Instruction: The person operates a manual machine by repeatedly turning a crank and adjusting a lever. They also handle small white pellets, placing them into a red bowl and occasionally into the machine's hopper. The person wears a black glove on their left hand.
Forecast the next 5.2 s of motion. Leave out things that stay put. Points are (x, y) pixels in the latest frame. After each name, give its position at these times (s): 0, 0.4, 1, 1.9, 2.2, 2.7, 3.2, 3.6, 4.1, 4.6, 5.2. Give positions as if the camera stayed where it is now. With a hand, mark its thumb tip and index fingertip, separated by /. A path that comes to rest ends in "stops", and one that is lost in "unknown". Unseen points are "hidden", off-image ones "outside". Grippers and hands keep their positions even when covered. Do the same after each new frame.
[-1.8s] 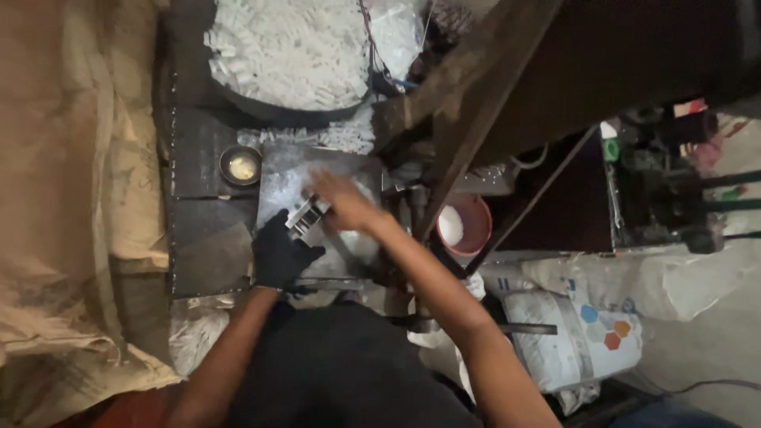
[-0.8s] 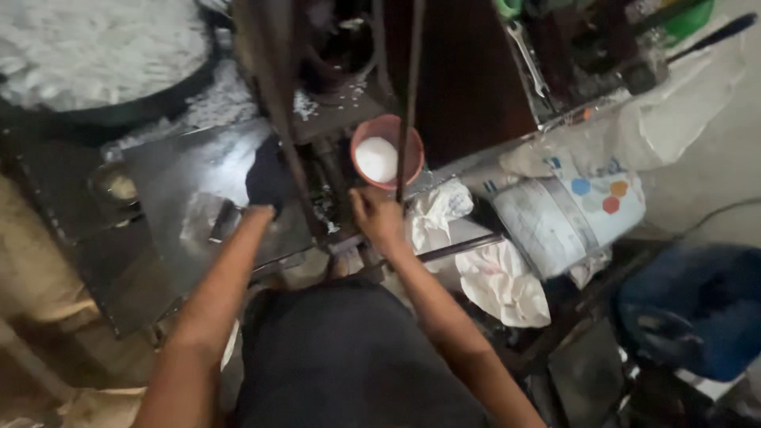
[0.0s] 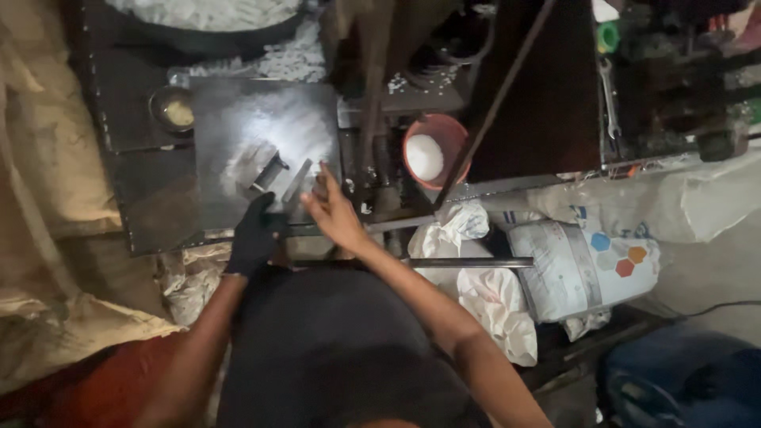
steel mold block with guide pins: (259, 166) (263, 153) (274, 154) (352, 95) (370, 90) (358, 97) (361, 119) stops
flat steel mold plate: (297, 183) (284, 164) (283, 163) (352, 107) hidden hidden hidden hidden hidden hidden hidden
metal crank bar: (398, 263) (398, 263) (398, 263) (398, 263) (398, 263) (398, 263) (376, 270) (379, 270) (387, 266) (407, 270) (408, 273)
left hand: (280, 208)/(266, 188) (258, 164)/(246, 144) (269, 138)/(256, 148) (359, 113)/(338, 81) (365, 107)/(357, 92) (362, 117)/(360, 104) (288, 210)/(290, 198) (316, 271)/(329, 262) (299, 236)/(296, 233) (373, 204)/(368, 188) (381, 191)/(384, 191)
right hand: (306, 198)/(324, 168) (276, 179)/(296, 161) (385, 192)/(386, 185) (413, 173)/(417, 171) (420, 174)/(424, 172) (420, 177)/(424, 172) (408, 256)/(416, 241) (431, 259)/(419, 252) (527, 228)/(510, 246) (533, 225)/(522, 231) outside

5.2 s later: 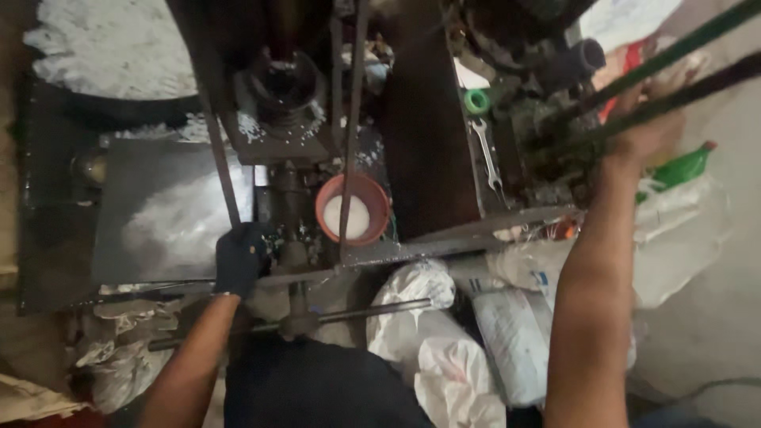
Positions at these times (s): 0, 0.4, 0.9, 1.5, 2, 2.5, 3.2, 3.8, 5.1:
metal crank bar: (298, 323) (298, 323) (298, 323) (298, 323) (298, 323) (298, 323) (310, 320) (319, 307) (301, 308)
long dark lever: (678, 101) (655, 98) (641, 107) (644, 110) (653, 81) (653, 81) hidden hidden hidden
short black-handled lever: hidden hidden hidden hidden (613, 150) (628, 189) hidden hidden hidden
left hand: (255, 229)/(263, 231) (258, 225)/(266, 231) (257, 224)/(265, 231) (257, 224)/(264, 235) (259, 223)/(267, 228) (249, 243)/(241, 232) (219, 342)/(209, 314) (233, 324)/(229, 323) (249, 191)/(244, 185)
right hand: (633, 76)/(638, 89) (633, 78)/(630, 84) (636, 89)/(630, 87) (646, 76)/(636, 103) (598, 100)/(612, 114) (647, 162)/(639, 176) (473, 252)/(467, 247) (464, 262)/(448, 279) (314, 166)/(316, 163)

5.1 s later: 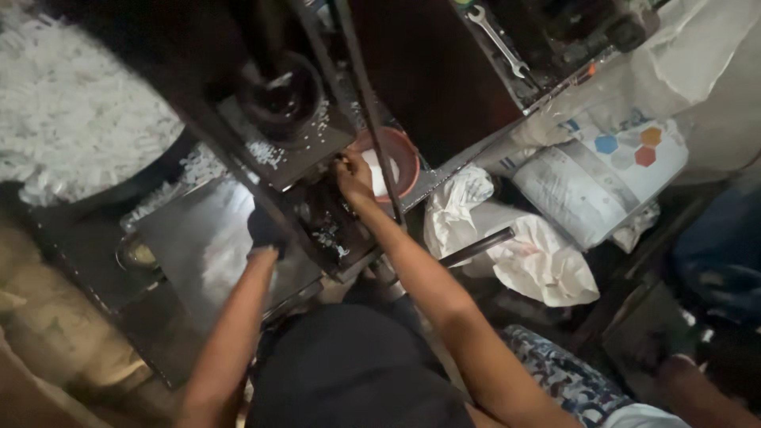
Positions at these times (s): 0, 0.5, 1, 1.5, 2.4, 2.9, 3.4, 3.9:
steel mold block with guide pins: hidden hidden (218, 260) (225, 259) (221, 263) (231, 271) (241, 278) (249, 276)
left hand: (285, 211)/(277, 208) (283, 184)/(265, 174) (227, 276)/(194, 268) (223, 330)/(223, 321) (280, 219)/(272, 204) (260, 201)/(255, 202) (266, 293)/(233, 263) (240, 263)/(252, 249)
right hand: (337, 160)/(336, 156) (330, 165)/(325, 166) (297, 267)/(292, 257) (232, 290)/(249, 234) (347, 237)/(349, 231) stops

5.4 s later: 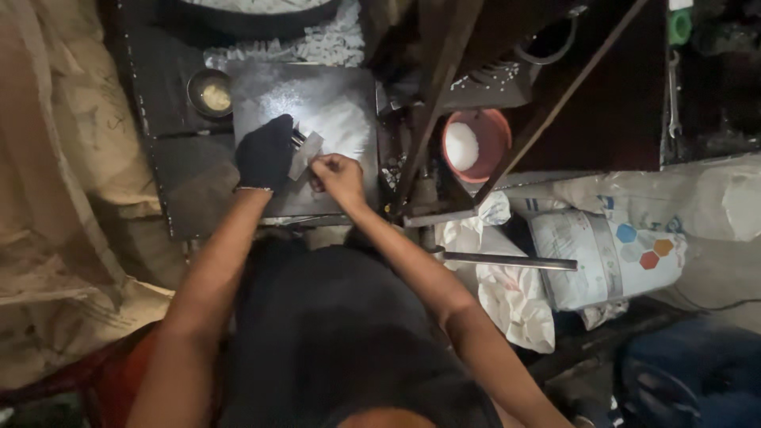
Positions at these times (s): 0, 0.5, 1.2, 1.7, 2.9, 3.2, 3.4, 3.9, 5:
steel mold block with guide pins: (303, 155) (297, 154) (308, 152) (303, 156) (283, 155) (283, 155) (283, 155) (314, 145) (397, 102)
flat steel mold plate: hidden hidden hidden hidden hidden (326, 176) (322, 179) (319, 159) hidden
left hand: (287, 129)/(290, 125) (282, 134)/(280, 126) (302, 192)/(266, 150) (302, 169)/(285, 155) (374, 149)/(367, 133) (315, 199)/(306, 180) (269, 192)/(260, 178) (317, 176)/(295, 141) (401, 101)/(393, 84)
right hand: (314, 161)/(313, 166) (336, 184)/(332, 187) (300, 33)/(301, 23) (303, 143)/(293, 133) (438, 193)/(439, 191) (352, 201)/(358, 173) (316, 181)/(340, 154) (345, 187)/(343, 177) (442, 162)/(443, 174)

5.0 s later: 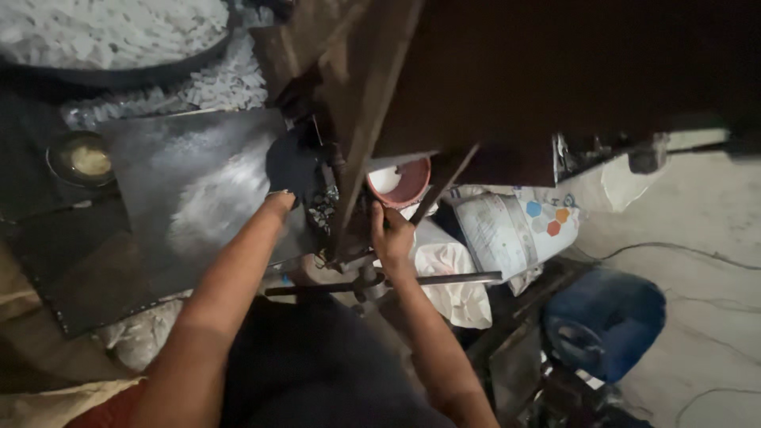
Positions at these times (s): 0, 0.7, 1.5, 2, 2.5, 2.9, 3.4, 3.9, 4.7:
steel mold block with guide pins: (321, 131) (313, 156) stops
metal crank bar: (370, 284) (354, 293) (351, 282) (357, 288) (369, 292) stops
long dark lever: hidden hidden hidden hidden (745, 111) (760, 121) (757, 141) (754, 150) outside
left hand: (326, 147)/(315, 128) (243, 229)/(249, 223) (288, 317)/(294, 305) (291, 310)/(289, 285) (353, 238)/(354, 236) (354, 238)/(356, 237) (354, 238)/(355, 238) stops
right hand: (377, 204)/(380, 213) (403, 288)/(410, 278) (493, 243)/(475, 241) (480, 227)/(469, 242) (666, 198)/(688, 194) (736, 102)/(731, 108) (752, 104)/(740, 113) (756, 102)/(746, 104) outside/(742, 107)

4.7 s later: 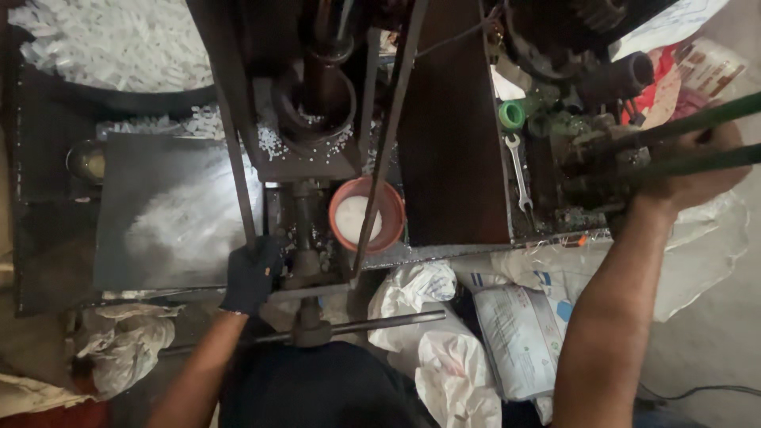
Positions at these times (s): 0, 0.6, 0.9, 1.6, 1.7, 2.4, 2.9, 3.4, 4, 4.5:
long dark lever: (690, 164) (745, 159) stops
short black-handled lever: hidden (671, 241) (673, 246) (681, 251) (679, 252) (687, 215) stops
handful of white pellets: hidden hidden hidden hidden hidden hidden (362, 220) (390, 216) (370, 92) (356, 78)
right hand: (698, 118)/(681, 127) (695, 207)/(682, 227) (703, 220)/(689, 235) (715, 224)/(695, 233) (725, 224)/(712, 232) (353, 216)/(357, 204) (351, 211)/(351, 216) (396, 195)/(394, 208) (401, 59)/(379, 72) (400, 45)/(377, 49)

